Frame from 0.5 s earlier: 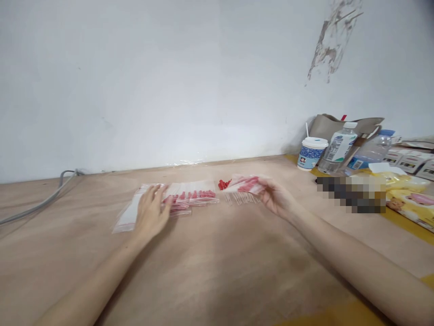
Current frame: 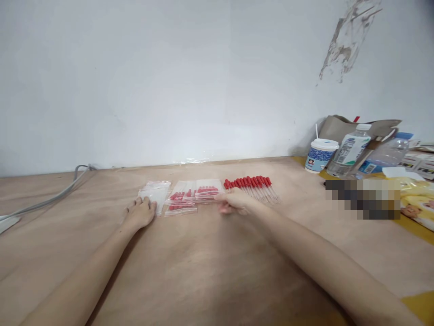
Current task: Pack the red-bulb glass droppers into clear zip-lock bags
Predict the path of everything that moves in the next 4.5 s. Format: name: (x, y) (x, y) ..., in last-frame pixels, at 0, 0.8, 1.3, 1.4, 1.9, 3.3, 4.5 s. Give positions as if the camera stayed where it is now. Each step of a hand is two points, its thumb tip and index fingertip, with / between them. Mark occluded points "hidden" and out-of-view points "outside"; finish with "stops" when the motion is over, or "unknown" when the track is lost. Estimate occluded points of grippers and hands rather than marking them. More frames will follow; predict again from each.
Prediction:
clear zip-lock bag: (151, 198) (227, 235) (227, 237) (228, 237) (231, 237) (230, 235) (235, 234)
red-bulb glass dropper: hidden hidden hidden hidden (269, 205) (266, 213) (251, 233)
left hand: (155, 202)/(149, 200) (225, 244)/(235, 223) (228, 253)/(236, 228) (228, 248)/(236, 228) (219, 249)/(232, 237) (220, 250)/(229, 230) (225, 247)/(233, 236)
right hand: (214, 197)/(219, 198) (253, 188)/(254, 191) (251, 188)/(253, 189) (251, 186)/(254, 189) (265, 203)/(271, 187) (272, 207)/(269, 200) (263, 238)/(262, 232)

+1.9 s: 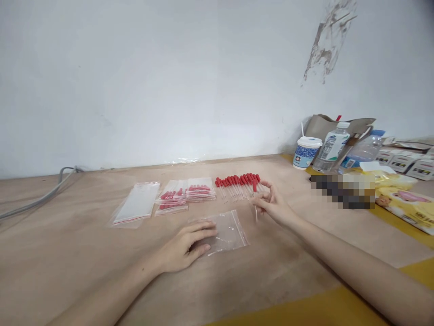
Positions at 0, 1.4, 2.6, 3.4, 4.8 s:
clear zip-lock bag: (220, 233) (219, 231) (224, 230) (221, 226) (223, 224)
red-bulb glass dropper: (256, 200) (254, 208) (239, 227) (230, 232) (226, 231)
right hand: (252, 199)/(259, 183) (260, 202)/(257, 196) (250, 232)/(250, 227) (239, 227)/(247, 226) (243, 223)/(241, 230)

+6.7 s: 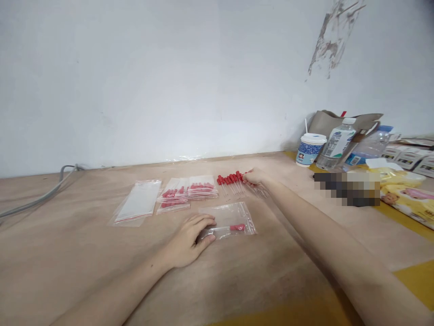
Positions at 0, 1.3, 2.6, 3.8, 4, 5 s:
red-bulb glass dropper: (245, 179) (247, 218) (232, 226) stops
red-bulb glass dropper: hidden hidden hidden (258, 181) (268, 196) (247, 213)
right hand: (239, 179)/(243, 178) (257, 220)/(252, 217) (250, 213)/(248, 200) (257, 179)/(258, 173) (265, 192)/(274, 178) (261, 213)/(257, 210)

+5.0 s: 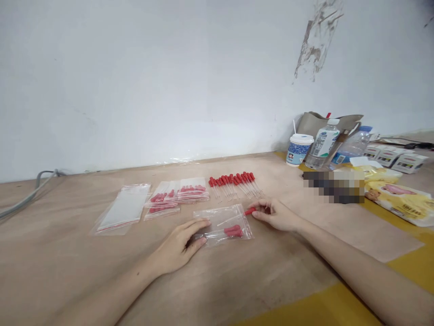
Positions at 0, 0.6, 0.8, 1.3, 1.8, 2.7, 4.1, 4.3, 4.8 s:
red-bulb glass dropper: (238, 216) (223, 223) (222, 227) stops
red-bulb glass dropper: hidden hidden hidden (257, 183) (260, 183) (254, 205) (222, 224) stops
red-bulb glass dropper: hidden hidden hidden hidden hidden hidden (235, 184) (233, 184) (261, 202)
left hand: (204, 238)/(212, 223) (204, 238)/(213, 225) (204, 238)/(214, 226) (204, 239)/(214, 226) (204, 238)/(214, 226) (203, 238)/(212, 222) (204, 239)/(214, 225) (204, 239)/(214, 225) (206, 242)/(217, 230)
right hand: (252, 214)/(248, 211) (243, 216)/(239, 215) (257, 191)/(257, 190) (252, 181)/(256, 177) (257, 178)/(257, 174) (254, 202)/(260, 196) (234, 182)/(236, 175) (233, 182)/(235, 172) (262, 195)/(268, 183)

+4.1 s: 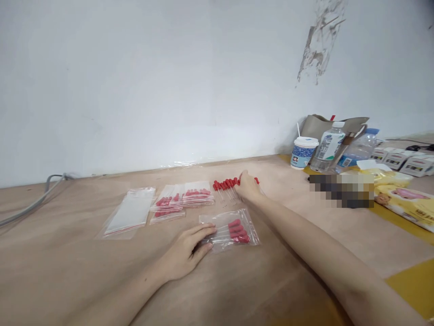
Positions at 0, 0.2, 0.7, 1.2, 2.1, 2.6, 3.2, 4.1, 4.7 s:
clear zip-lock bag: (229, 230) (229, 230) (232, 236) (233, 236) (233, 234) (233, 232) (233, 235) (198, 188) (199, 190)
red-bulb glass dropper: (231, 241) (231, 241) (231, 241) (231, 241) (231, 241) (231, 241) (239, 247) hidden hidden
red-bulb glass dropper: (229, 236) (229, 236) (229, 236) (229, 236) (229, 236) (229, 236) (237, 242) hidden hidden
red-bulb glass dropper: (227, 231) (227, 231) (227, 231) (227, 231) (227, 231) (227, 231) (235, 236) hidden hidden
red-bulb glass dropper: (239, 187) (238, 187) (267, 206) (261, 207) (247, 224) (233, 224) (230, 226) hidden hidden
left hand: (210, 243)/(220, 229) (210, 244)/(220, 230) (212, 247)/(224, 235) (212, 246)/(222, 234) (210, 246)/(218, 227) (211, 245)/(219, 227) (210, 245)/(220, 229) (146, 207)/(142, 202) (132, 193)/(133, 195)
right hand: (239, 185)/(240, 178) (237, 186)/(239, 175) (268, 199)/(273, 186) (263, 202)/(271, 198) (256, 232)/(257, 224) (247, 217)/(245, 222) (244, 223)/(248, 223) (211, 184)/(210, 182) (251, 186)/(250, 188)

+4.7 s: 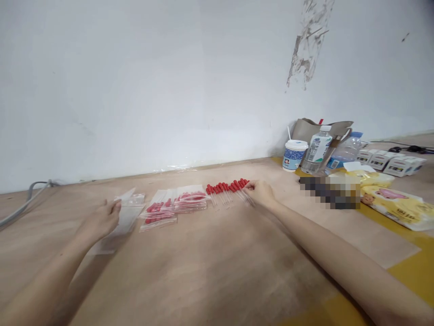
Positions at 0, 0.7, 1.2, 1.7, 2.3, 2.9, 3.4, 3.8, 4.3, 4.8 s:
clear zip-lock bag: (114, 215) (204, 243) (212, 272) (218, 262) (223, 251) (224, 252) (219, 250) (221, 246) (227, 236) (228, 237)
red-bulb glass dropper: hidden (242, 191) (255, 203) (249, 214) (237, 237) (240, 246) (232, 251) (233, 243) stops
left hand: (122, 199)/(123, 201) (203, 253)/(208, 234) (202, 258)/(217, 249) unknown
right hand: (244, 190)/(243, 192) (241, 188)/(241, 190) (250, 200)/(255, 186) (247, 209)/(256, 199) (248, 229)/(247, 226) (254, 249)/(249, 245) (250, 255)/(247, 249) (250, 243)/(245, 238) (253, 224)/(250, 239) (253, 200)/(255, 201)

